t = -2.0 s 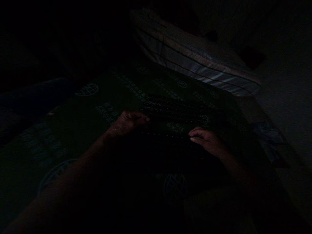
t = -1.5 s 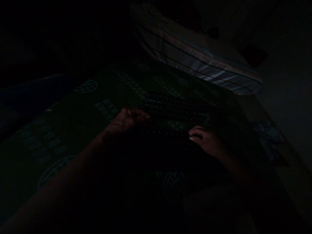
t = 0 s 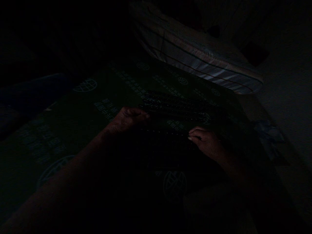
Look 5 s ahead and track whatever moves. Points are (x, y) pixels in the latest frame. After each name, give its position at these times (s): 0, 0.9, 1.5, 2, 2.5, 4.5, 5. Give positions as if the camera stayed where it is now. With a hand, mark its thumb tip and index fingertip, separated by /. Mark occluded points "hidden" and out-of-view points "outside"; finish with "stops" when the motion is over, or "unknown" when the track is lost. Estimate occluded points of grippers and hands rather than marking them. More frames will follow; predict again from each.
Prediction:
black keyboard: (171, 150) (172, 149) (167, 149) (171, 152) (165, 149) (163, 147) (162, 148)
right hand: (189, 137)/(188, 141) (191, 143)/(187, 136) (186, 144)/(185, 136) (198, 150)/(193, 144) (182, 145)/(187, 136) (185, 142)/(189, 131) (185, 142)/(192, 130)

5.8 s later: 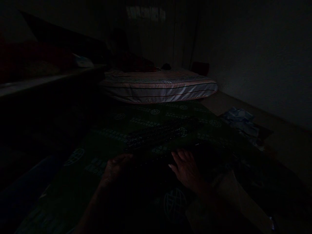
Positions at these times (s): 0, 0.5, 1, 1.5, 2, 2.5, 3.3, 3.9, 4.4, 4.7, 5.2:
left hand: (133, 156)/(134, 158) (133, 157)/(133, 160) (133, 157)/(134, 160) (130, 156)/(132, 159) (127, 157)/(131, 161) (132, 161)/(135, 165) (137, 166)/(140, 171) (137, 167)/(138, 173) (137, 167)/(139, 170) stops

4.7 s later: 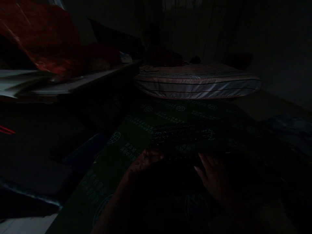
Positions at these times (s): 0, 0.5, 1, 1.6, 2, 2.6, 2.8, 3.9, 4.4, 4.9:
black keyboard: (183, 175) (183, 175) (183, 176) (184, 174) (183, 173) (183, 172) (182, 172) (179, 161) stops
left hand: (163, 158)/(164, 162) (163, 157)/(164, 161) (161, 155)/(162, 158) (161, 153)/(161, 155) (160, 152)/(161, 154) (160, 152)/(161, 155) (159, 153)/(160, 155) (149, 145)/(151, 144) stops
right hand: (196, 168)/(199, 155) (197, 167)/(200, 153) (197, 167)/(200, 154) (205, 162)/(204, 152) (205, 168)/(197, 161) (204, 168)/(196, 164) (202, 168)/(196, 165) (192, 121)/(190, 122) (189, 121)/(186, 120) (188, 121)/(187, 122)

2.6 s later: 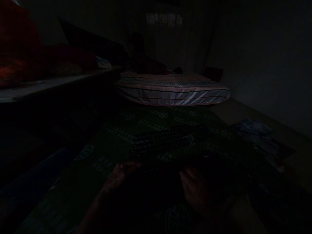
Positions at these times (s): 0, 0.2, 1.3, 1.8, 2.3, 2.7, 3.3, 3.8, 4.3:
black keyboard: (165, 185) (164, 185) (161, 173) (161, 173) (161, 172) (162, 177) (164, 182) stops
left hand: (140, 167)/(141, 169) (139, 168)/(140, 170) (129, 159)/(131, 158) (131, 164)/(133, 160) (130, 161)/(132, 159) (135, 163)/(137, 166) (139, 162)/(139, 166) stops
right hand: (186, 178)/(179, 174) (184, 178)/(179, 175) (174, 129)/(173, 131) (172, 129)/(170, 129) (172, 130)/(170, 130) (174, 130)/(172, 131) (188, 162)/(185, 163) (184, 164)/(181, 166) (184, 164)/(181, 167)

